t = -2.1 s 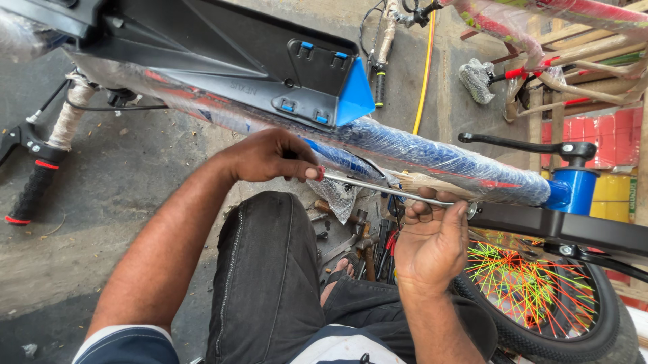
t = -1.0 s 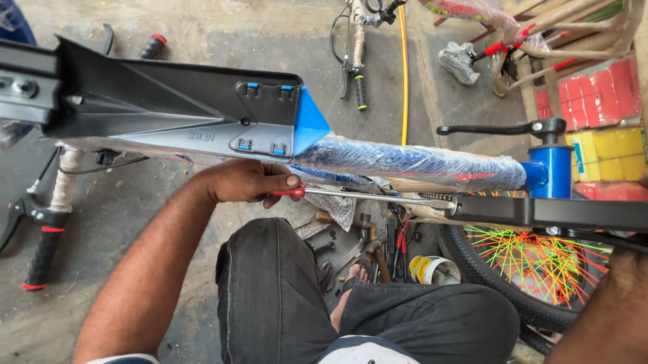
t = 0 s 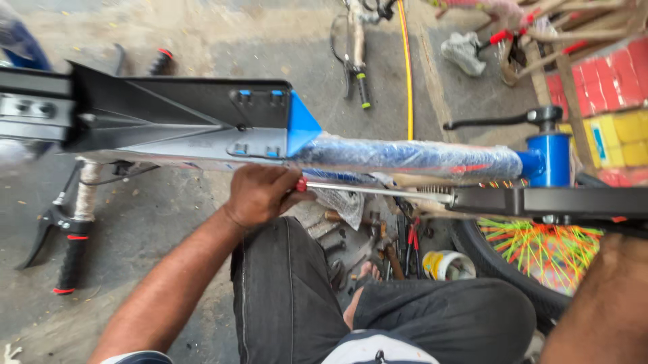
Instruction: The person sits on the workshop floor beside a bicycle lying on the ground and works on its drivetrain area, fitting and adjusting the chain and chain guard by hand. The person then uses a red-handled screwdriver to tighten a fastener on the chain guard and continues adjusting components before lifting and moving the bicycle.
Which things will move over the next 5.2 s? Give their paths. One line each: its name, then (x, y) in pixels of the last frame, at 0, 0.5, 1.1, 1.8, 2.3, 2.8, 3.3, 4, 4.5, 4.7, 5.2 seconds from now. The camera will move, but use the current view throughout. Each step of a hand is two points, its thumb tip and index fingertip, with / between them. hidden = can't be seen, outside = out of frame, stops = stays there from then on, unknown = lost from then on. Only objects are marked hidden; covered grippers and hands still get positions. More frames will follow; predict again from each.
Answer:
blue plastic-wrapped bicycle frame with black chain guard: (425, 159) (423, 160) (422, 157) (341, 132) (285, 121) (265, 113) (258, 112) (250, 114) (248, 107) (249, 109) (244, 111)
black bicycle chain: (435, 190) (435, 190) hidden hidden (487, 143) (503, 149) (499, 150) (490, 153) (482, 149) (479, 148) (459, 149)
left hand: (312, 200)/(300, 178) (317, 193)/(304, 184) (326, 188)/(300, 169) (219, 259)/(208, 254) (383, 188)/(372, 158) (396, 175)/(384, 155) (407, 179)/(389, 159) (407, 181)/(381, 156) (399, 176)/(378, 154) (401, 175)/(379, 152) (396, 174)/(385, 155)
right hand: (633, 186)/(604, 160) (627, 184)/(595, 161) (642, 171)/(606, 148) (545, 185)/(536, 169) (523, 173)/(529, 160) (567, 184)/(585, 177) (577, 184)/(567, 180) (559, 184)/(556, 182) (549, 180)/(551, 178) (549, 179)/(554, 176) (543, 189)/(554, 183)

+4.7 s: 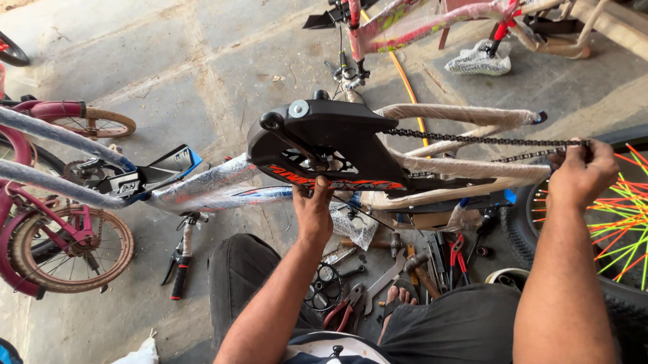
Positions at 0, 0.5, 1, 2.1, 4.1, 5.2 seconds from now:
blue plastic-wrapped bicycle frame with black chain guard: (237, 170) (236, 172) (233, 176) (230, 175) (341, 186) (341, 186)
black bicycle chain: (484, 140) (468, 150) (453, 154) (452, 160) (443, 154) (443, 154)
left hand: (320, 180)/(310, 169) (316, 180)/(313, 170) (311, 181)/(307, 168) (313, 184)/(316, 174) (306, 292)/(305, 280) (247, 252)/(254, 247)
right hand: (574, 141)/(578, 135) (568, 156)/(576, 143) (564, 173)/(562, 163) (571, 165)/(549, 156) outside (507, 291)/(496, 276)

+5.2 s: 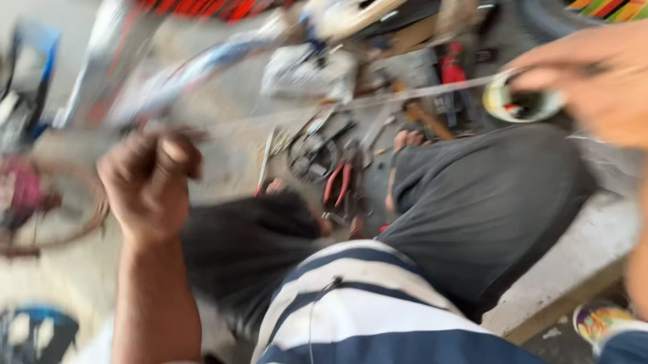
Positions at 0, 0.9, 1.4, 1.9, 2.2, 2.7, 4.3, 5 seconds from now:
bent white zip tie: (354, 103) (301, 187) (286, 210) (292, 211) (302, 204) hidden (309, 222) (314, 217)
clear plastic bag of bicycle parts: hidden hidden hidden hidden (555, 187) (558, 198) (269, 160) (270, 157)
left hand: (180, 144)/(192, 136) (249, 175)/(250, 170) (248, 173)/(247, 170) (252, 187)/(249, 181) (272, 172)/(268, 163) (395, 192)/(398, 150) (255, 150)/(256, 140) unknown
right hand: (529, 80)/(514, 67) (327, 229)/(315, 195) (506, 190)/(518, 190) (592, 162)/(615, 172) (574, 174)/(603, 182) (584, 224)/(597, 186) outside outside

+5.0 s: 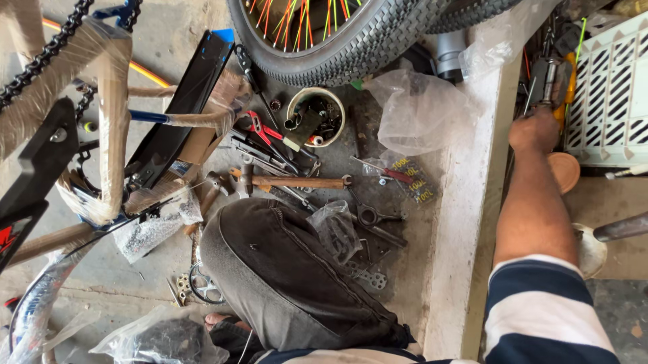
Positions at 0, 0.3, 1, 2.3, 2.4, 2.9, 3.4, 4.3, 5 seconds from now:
clear plastic bag of bicycle parts: (160, 332) (160, 330) (143, 308) (174, 270) (177, 269) (170, 306) (174, 284) (109, 322) (168, 287)
long white zip tie: (530, 97) (549, 79) (329, 182) hidden hidden (144, 322) (166, 294) (201, 218) hidden
right hand: (525, 113)/(532, 109) (549, 79)/(560, 66) (293, 179)/(277, 151) (200, 281)/(205, 279) (203, 277)/(204, 276) (194, 289)/(187, 287) (168, 319)/(139, 320) (230, 221)/(208, 196) (147, 251)/(150, 254)

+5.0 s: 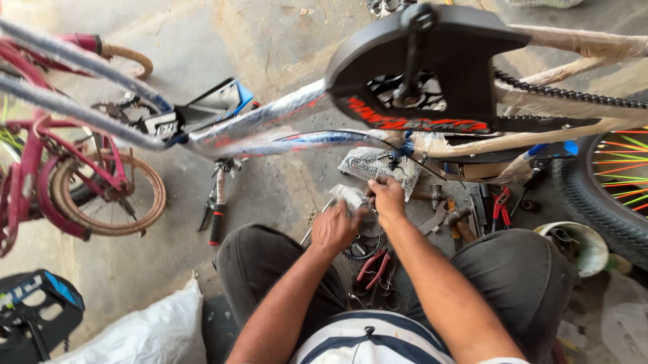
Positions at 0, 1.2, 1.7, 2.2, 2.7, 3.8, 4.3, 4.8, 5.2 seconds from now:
clear plastic bag of bicycle parts: (356, 208) (350, 172) (354, 181) (351, 178) (344, 176) hidden hidden hidden hidden
left hand: (364, 210)/(344, 207) (345, 148)/(347, 140) (345, 134)/(345, 127) (341, 133)/(341, 136) (340, 136)/(341, 136) (342, 152)/(347, 138) (338, 139)/(323, 134) (343, 146)/(319, 139) (354, 151)/(353, 151)
right hand: (369, 177)/(369, 181) (357, 150)/(354, 155) (353, 162)/(352, 159) (352, 143)/(358, 135) (351, 141)/(352, 131) (343, 146)/(346, 137) (345, 144)/(345, 137) (352, 144)/(356, 140) (360, 141)/(362, 136)

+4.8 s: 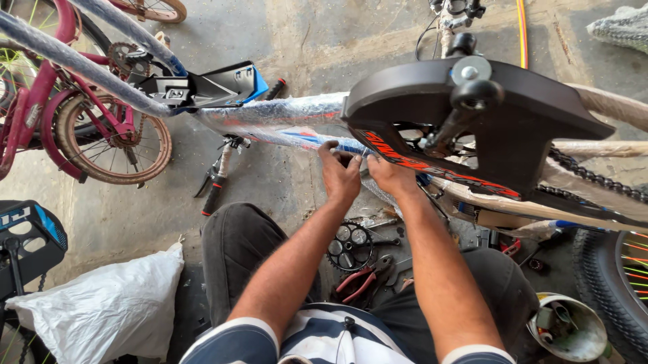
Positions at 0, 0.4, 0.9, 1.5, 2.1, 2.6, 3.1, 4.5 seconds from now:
blue plastic-wrapped bicycle frame with black chain guard: (324, 108) (328, 108) (344, 108) (359, 107) (368, 108) stops
long white zip tie: (364, 154) (368, 159) (384, 155) hidden hidden hidden (398, 169) hidden
left hand: (358, 155)/(335, 141) (368, 162)/(367, 160) (383, 158)/(385, 160) (379, 166)/(382, 163) (379, 154)/(380, 154) (379, 169)/(378, 166) (382, 168)/(384, 164) (372, 167)/(374, 161)
right hand: (368, 154)/(373, 151) (377, 156)/(381, 149) (383, 144)/(389, 154) (394, 161)/(391, 159) (388, 161)/(387, 154) (396, 140)/(399, 139) (387, 117)/(381, 122) (385, 162)/(382, 156)

